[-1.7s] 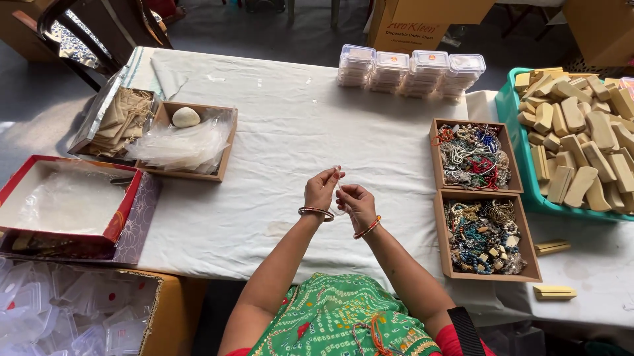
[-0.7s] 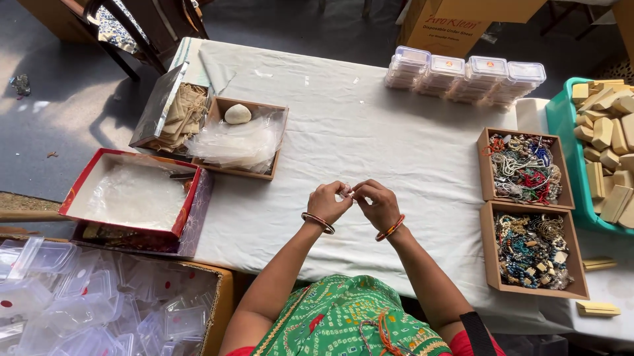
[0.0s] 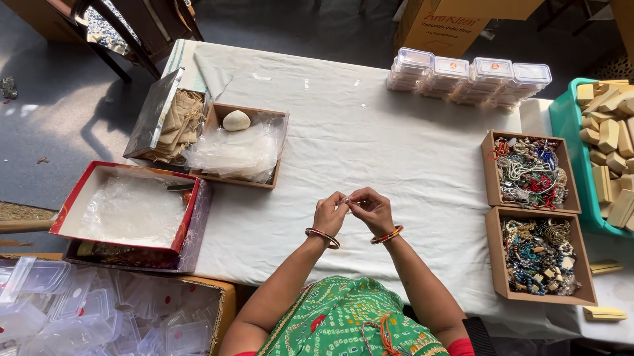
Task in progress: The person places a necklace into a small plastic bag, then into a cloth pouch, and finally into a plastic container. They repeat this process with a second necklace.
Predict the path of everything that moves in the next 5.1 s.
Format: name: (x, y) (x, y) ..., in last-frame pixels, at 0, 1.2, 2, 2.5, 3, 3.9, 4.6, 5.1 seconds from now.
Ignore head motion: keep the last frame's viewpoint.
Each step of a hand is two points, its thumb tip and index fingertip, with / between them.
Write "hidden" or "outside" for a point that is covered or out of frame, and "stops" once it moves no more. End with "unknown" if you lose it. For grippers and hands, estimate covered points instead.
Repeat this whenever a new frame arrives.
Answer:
thin pale pink bead necklace: (346, 201) (376, 217) (360, 227) (364, 226) hidden hidden (357, 208) (363, 206)
small clear zip bag: hidden (300, 137) (342, 185) (356, 191) (358, 197) (360, 202) stops
left hand: (349, 201)/(349, 205) (303, 142)/(302, 142) (347, 211)/(346, 205) (351, 208)/(353, 206) (358, 209)/(354, 202) (362, 213)/(362, 206) (356, 214)/(367, 204) (349, 208)/(367, 197)
right hand: (351, 205)/(352, 200) (380, 214)/(382, 212) (363, 223)/(366, 221) (360, 222)/(356, 206) (367, 218)/(364, 205) (368, 216)/(367, 208) (361, 209)/(362, 207) (367, 213)/(368, 210)

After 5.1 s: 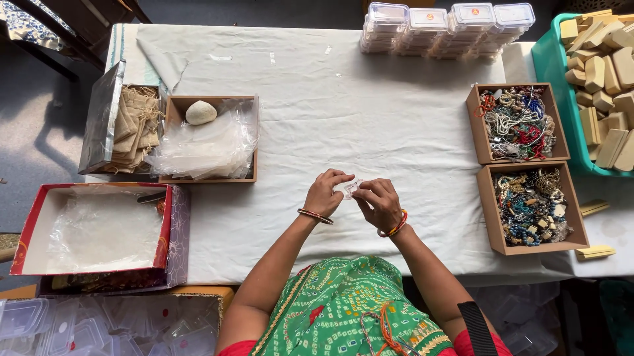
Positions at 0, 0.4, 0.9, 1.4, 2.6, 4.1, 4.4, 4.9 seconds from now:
thin pale pink bead necklace: (351, 189) (351, 191) hidden hidden (353, 197) (410, 198) stops
small clear zip bag: (351, 187) (351, 188) (354, 188) hidden (364, 181) (416, 181) (422, 170) (416, 180)
left hand: (337, 193)/(353, 178) (338, 193)/(355, 178) (347, 193)/(361, 180) (348, 191)/(362, 181) (348, 182)/(352, 175) (409, 195)/(399, 179) (423, 199)/(403, 166) (395, 175)/(404, 178)
right hand: (355, 196)/(356, 193) (365, 195)/(362, 190) (353, 196)/(353, 191) (349, 201)/(354, 198) (380, 182)/(381, 171) (418, 180)/(417, 171) (427, 183)/(418, 167) (440, 172)/(437, 169)

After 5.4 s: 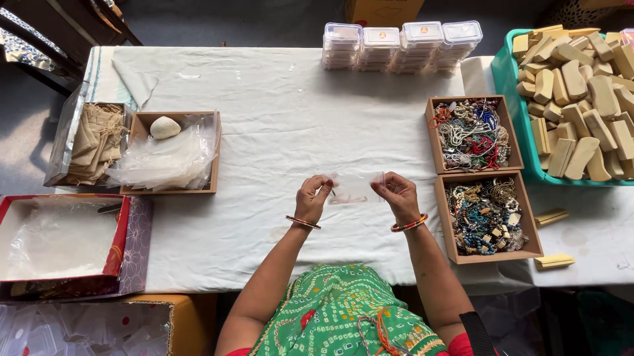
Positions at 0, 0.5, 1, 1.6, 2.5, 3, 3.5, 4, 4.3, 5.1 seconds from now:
small clear zip bag: (355, 188) (360, 186) (358, 189) (364, 173) (351, 181) (341, 175) (351, 184) (355, 183) (357, 185) (355, 188)
left hand: (332, 181)/(333, 184) (339, 184)/(346, 185) (342, 181)/(344, 180) (349, 190)/(349, 187) (346, 184)/(355, 182) (338, 175)/(349, 171) (347, 186)/(356, 183) (348, 183)/(357, 181) (351, 186)/(360, 183) (355, 187)/(363, 184)
right hand: (374, 186)/(376, 184) (373, 188)/(373, 179) (379, 186)/(378, 181) (369, 174)/(366, 173) (363, 184)/(361, 181) (357, 182)/(359, 177) (364, 187)/(367, 184) (362, 187)/(361, 179) (360, 190)/(355, 185) (362, 188)/(355, 186)

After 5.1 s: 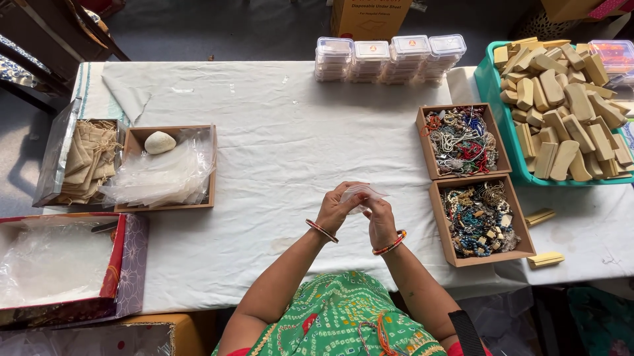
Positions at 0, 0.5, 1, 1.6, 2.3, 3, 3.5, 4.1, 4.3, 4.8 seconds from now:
small clear zip bag: (359, 197) (357, 196) (358, 197) (369, 182) (367, 195) (365, 199) (370, 193) (362, 198) (361, 204) (349, 208)
left hand: (361, 196)/(368, 192) (360, 193)/(367, 184) (360, 195)/(367, 189) (364, 212)/(356, 167) (349, 199)/(351, 191) (351, 199)/(345, 204) (357, 206)/(342, 182) (360, 205)/(354, 198) (356, 202)/(354, 196) (345, 199)/(347, 199)
right hand: (365, 196)/(358, 194) (368, 198)/(359, 192) (359, 208)/(353, 197) (367, 191)/(362, 188) (382, 198)/(381, 189) (390, 184)/(383, 186) (378, 186)/(383, 175) (366, 195)/(360, 196) (364, 200)/(360, 197) (352, 217)/(353, 202)

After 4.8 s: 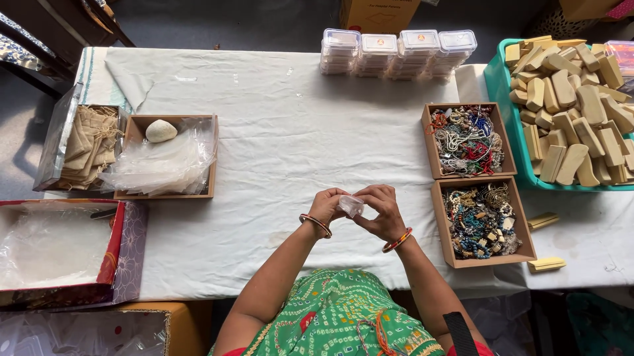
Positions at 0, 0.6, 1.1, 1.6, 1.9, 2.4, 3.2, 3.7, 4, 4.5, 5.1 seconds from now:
thin pale pink bead necklace: (350, 208) (318, 216) (292, 230) (314, 232) (308, 228) (333, 231) hidden hidden hidden hidden hidden
small clear zip bag: (350, 206) (318, 213) (292, 226) (314, 229) (308, 224) (334, 228) (300, 224) (299, 238) (304, 229) (297, 227) (300, 224)
beige cloth drawstring pouch: hidden hidden hidden (93, 145) (100, 141) (286, 212) (289, 202) (293, 208) (289, 205) (285, 206) (281, 208)
left hand: (346, 196)/(349, 196) (283, 210)/(273, 200) (115, 171)/(85, 159) (109, 162)/(88, 147) (140, 166)/(116, 151) (274, 197)/(282, 181) (283, 223)/(292, 212) (289, 232)/(300, 222) (290, 229)/(300, 219) (286, 223)/(284, 219) (291, 224)/(294, 217)
right hand: (352, 215)/(353, 200) (323, 208)/(318, 196) (295, 221)/(295, 212) (317, 224)/(319, 215) (312, 220)/(315, 211) (340, 224)/(345, 213) (304, 228)/(311, 222) (299, 234)/(311, 220) (302, 220)/(311, 216) (296, 220)/(309, 221) (296, 225)/(306, 215)

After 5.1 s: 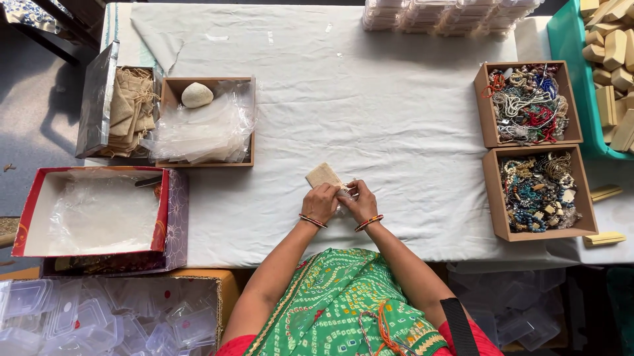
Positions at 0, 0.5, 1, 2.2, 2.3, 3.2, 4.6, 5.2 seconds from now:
beige cloth drawstring pouch: (324, 179) (338, 177) (351, 179) (355, 185) stops
left hand: (335, 196)/(338, 189) (330, 193)/(328, 185) (338, 194)/(338, 187) (351, 205)/(346, 192) (353, 204)/(344, 192) (357, 201)/(355, 197) (355, 209)/(360, 205) (351, 187)/(352, 183)
right hand: (339, 197)/(348, 187) (344, 192)/(350, 192) (347, 193)/(356, 182) (369, 198)/(370, 187) (372, 196)/(370, 192) (357, 206)/(360, 203) (369, 208)/(364, 202) (364, 189)/(363, 181)

